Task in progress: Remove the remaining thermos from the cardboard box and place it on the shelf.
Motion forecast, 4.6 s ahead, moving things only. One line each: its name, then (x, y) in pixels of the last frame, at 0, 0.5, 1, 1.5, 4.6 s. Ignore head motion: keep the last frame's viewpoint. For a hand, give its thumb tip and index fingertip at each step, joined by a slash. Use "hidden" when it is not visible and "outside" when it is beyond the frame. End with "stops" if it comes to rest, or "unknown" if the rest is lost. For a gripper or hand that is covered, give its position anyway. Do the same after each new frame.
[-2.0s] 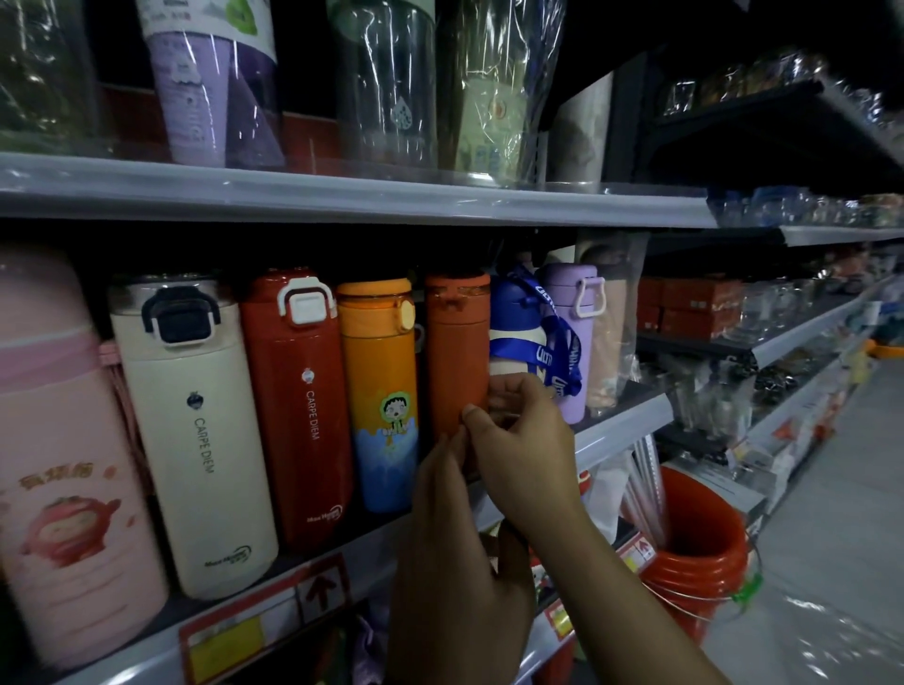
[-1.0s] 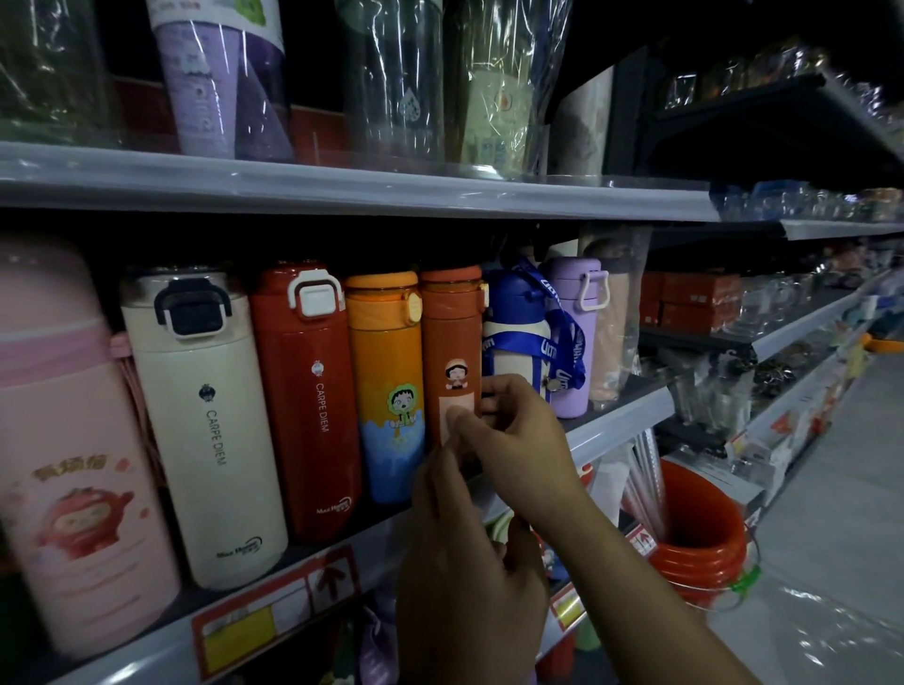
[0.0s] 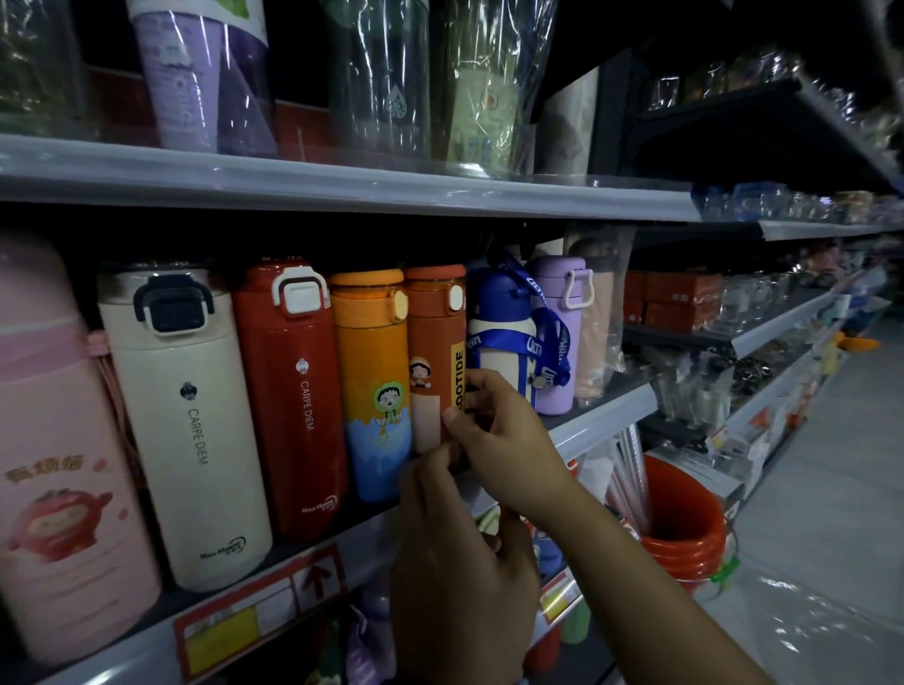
left hand: (531, 533)/(480, 454) (526, 533)/(478, 457) (550, 502)/(514, 431) (575, 497)/(542, 418) unknown
right hand: (444, 404)/(450, 375) (438, 413)/(450, 377) (552, 372)/(577, 354) (550, 365)/(557, 364) unknown

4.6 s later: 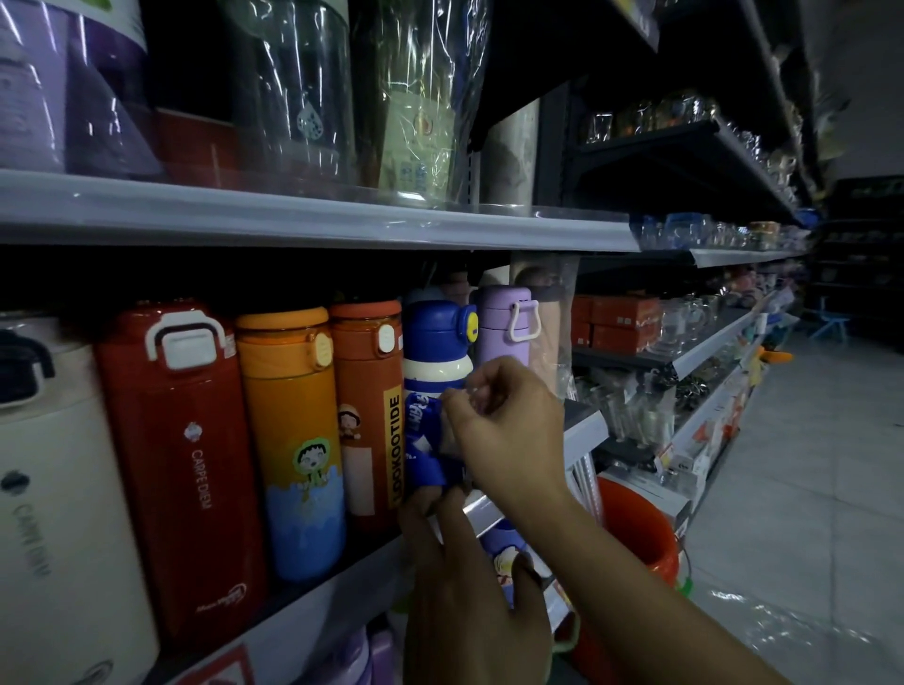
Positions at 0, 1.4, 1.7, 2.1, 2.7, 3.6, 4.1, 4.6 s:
lavender thermos: (504, 350) (504, 350) (500, 374) (503, 373) (503, 374) (504, 373) (502, 374) (497, 376)

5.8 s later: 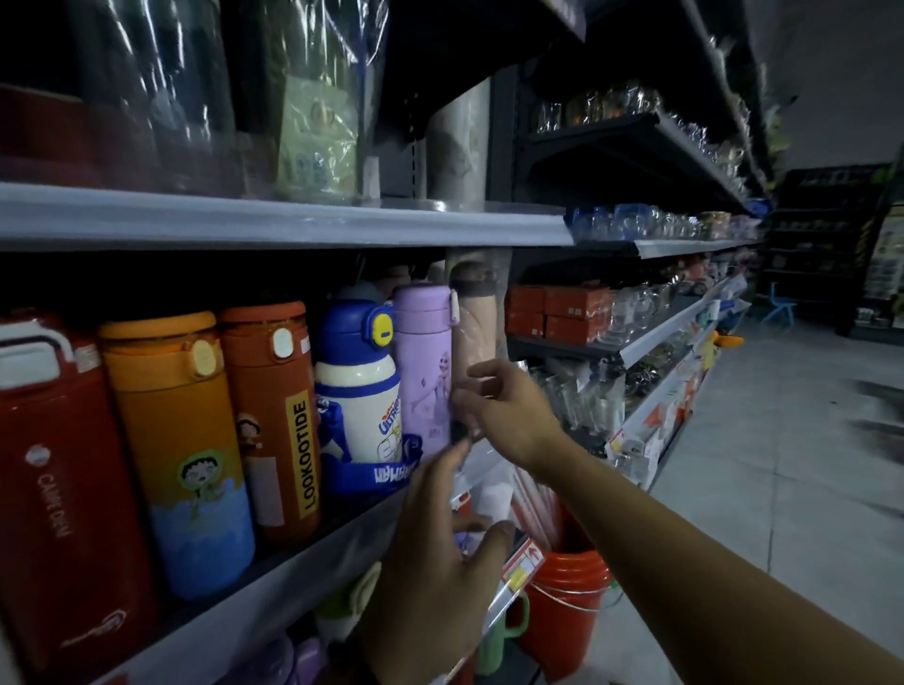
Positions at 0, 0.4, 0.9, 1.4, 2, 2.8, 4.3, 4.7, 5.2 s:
left hand: (505, 524)/(482, 436) (541, 420)/(505, 355) (558, 419)/(502, 346) (547, 429)/(503, 356) (552, 433)/(497, 352) (535, 442)/(488, 362) (545, 441)/(497, 367) (528, 442)/(504, 390) (536, 440)/(514, 398)
right hand: (456, 394)/(468, 376) (506, 373)/(509, 354) (498, 355)/(487, 352) (493, 354)/(501, 372) (475, 360)/(492, 366) (472, 375)/(481, 360) (449, 320)/(453, 283) (431, 327)/(461, 299) (425, 324)/(456, 293)

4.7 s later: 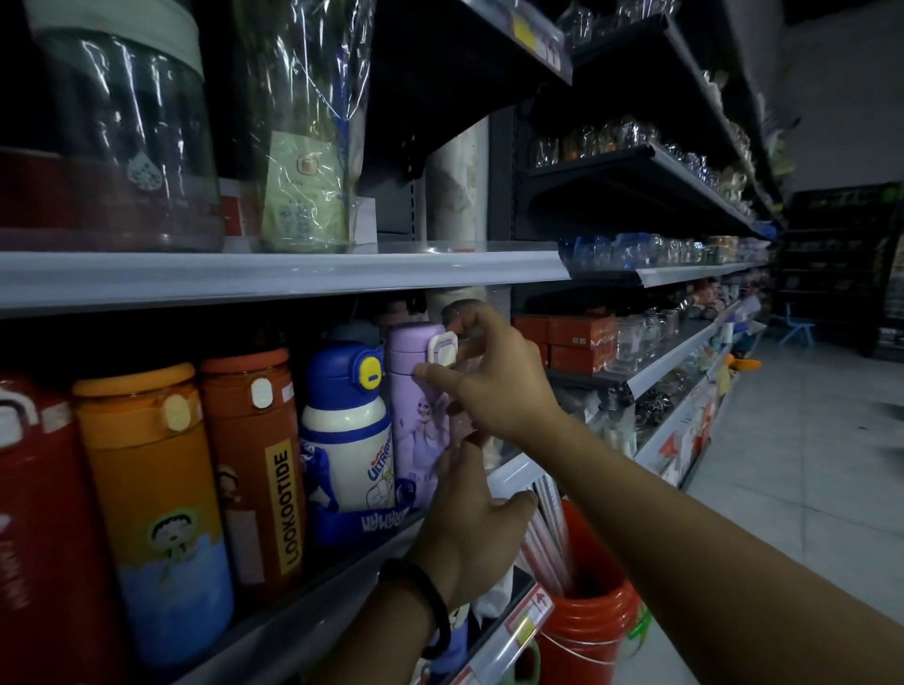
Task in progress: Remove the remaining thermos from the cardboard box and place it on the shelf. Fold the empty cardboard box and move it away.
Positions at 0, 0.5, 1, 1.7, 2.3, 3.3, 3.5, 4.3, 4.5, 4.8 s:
left hand: (523, 489)/(498, 432) (531, 486)/(508, 440) (533, 489)/(501, 431) (532, 500)/(505, 452) (527, 502)/(496, 455) (645, 680)/(632, 612) outside outside outside outside
right hand: (421, 369)/(452, 339) (413, 366)/(447, 333) (424, 359)/(451, 332) (456, 433)/(479, 402) (449, 430)/(470, 409) (597, 609)/(601, 593) outside outside outside outside

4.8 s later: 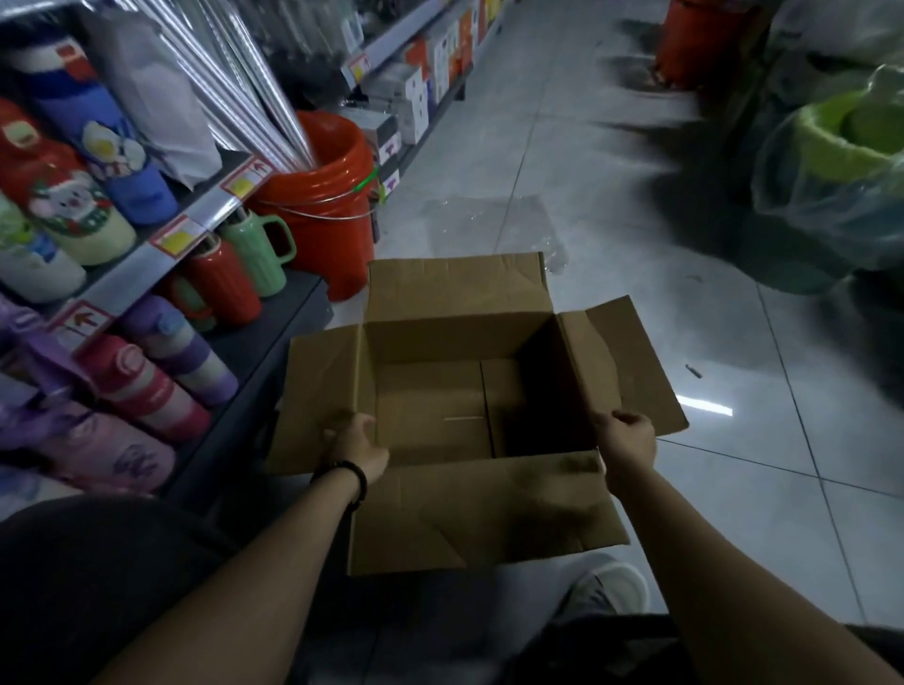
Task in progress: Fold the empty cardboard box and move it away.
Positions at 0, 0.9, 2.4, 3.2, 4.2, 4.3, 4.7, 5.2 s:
cardboard box: (477, 410) (458, 402) (449, 442) (448, 423) (446, 440) (447, 441) (446, 441) (464, 352)
left hand: (383, 448)/(375, 422) (358, 459)/(362, 450) (414, 436)/(395, 423) (434, 482)/(399, 426) (383, 449)/(339, 418) (385, 448)/(337, 399) (393, 437)/(352, 391) (402, 329)/(350, 285)
right hand: (599, 414)/(612, 417) (553, 451)/(560, 441) (519, 460)/(542, 456) (523, 349)/(555, 334) (518, 412)/(544, 389) (509, 418)/(542, 390) (509, 431)/(545, 393) (527, 334)/(581, 286)

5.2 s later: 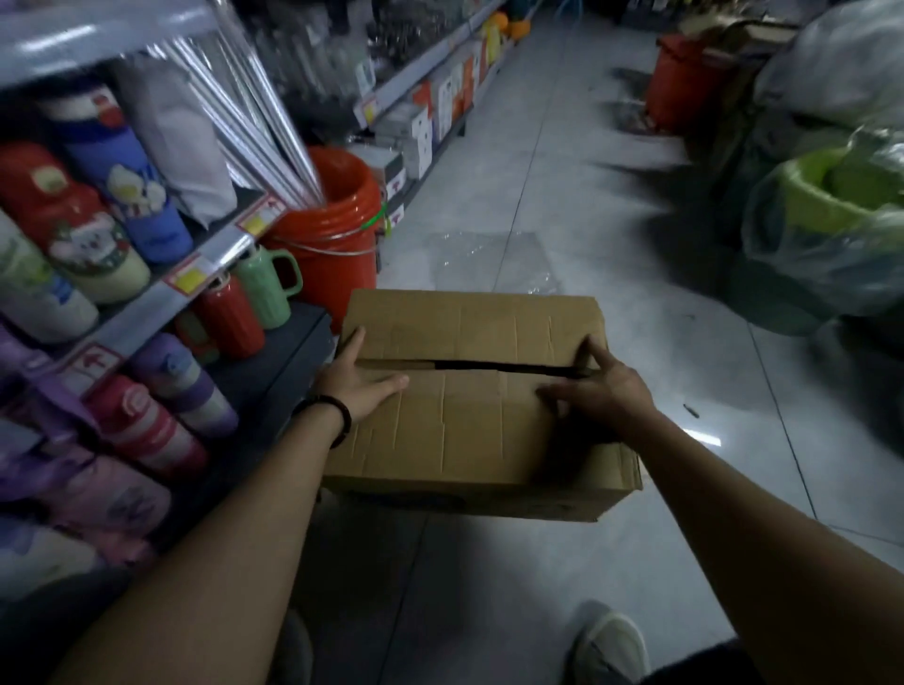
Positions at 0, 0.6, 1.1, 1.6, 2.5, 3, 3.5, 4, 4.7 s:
cardboard box: (477, 400) (528, 151) outside outside outside outside outside outside (654, 6)
left hand: (415, 374)/(362, 327) (463, 112)/(411, 81) outside outside outside outside outside outside (625, 4)/outside
right hand: (539, 382)/(591, 334) (595, 141)/(657, 114) outside outside outside outside outside outside (678, 12)/(710, 13)

